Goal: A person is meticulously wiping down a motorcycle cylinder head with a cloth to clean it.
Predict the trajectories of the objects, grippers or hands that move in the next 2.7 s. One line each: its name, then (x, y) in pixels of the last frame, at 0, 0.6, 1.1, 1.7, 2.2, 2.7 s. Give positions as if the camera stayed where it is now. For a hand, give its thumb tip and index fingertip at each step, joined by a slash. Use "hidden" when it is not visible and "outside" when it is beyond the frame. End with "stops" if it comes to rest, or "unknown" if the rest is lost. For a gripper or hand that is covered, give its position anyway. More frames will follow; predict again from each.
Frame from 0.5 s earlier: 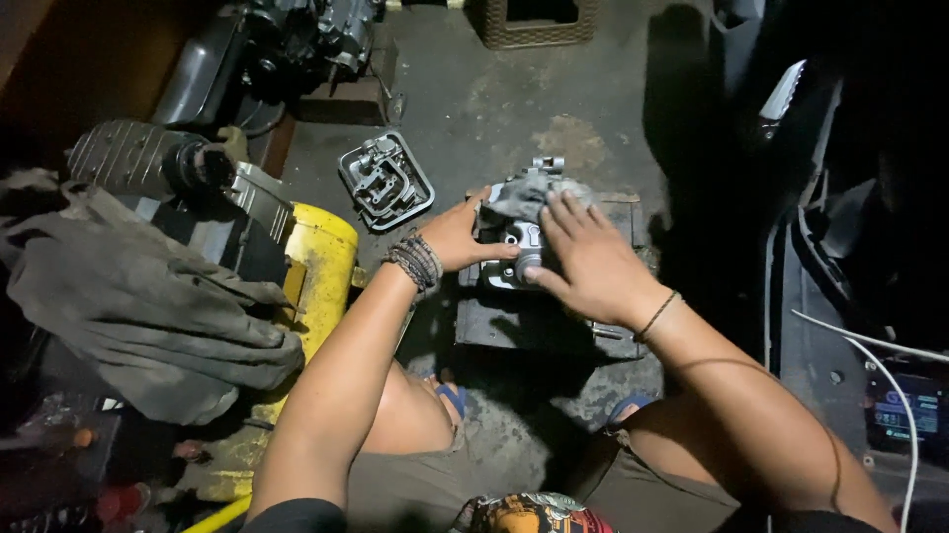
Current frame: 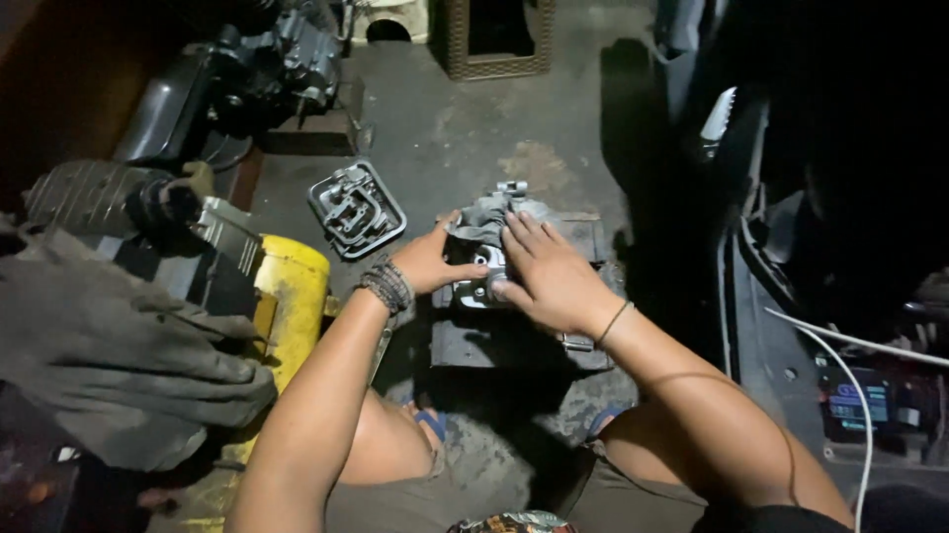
grey cleaning cloth: (489, 222) (498, 216) (490, 222) (503, 212) (514, 221) (502, 221)
right hand: (497, 290)/(507, 230) (512, 267)/(524, 207) (512, 257)/(517, 202) (485, 280)/(492, 221) (483, 309)/(489, 243) (513, 279)/(514, 232)

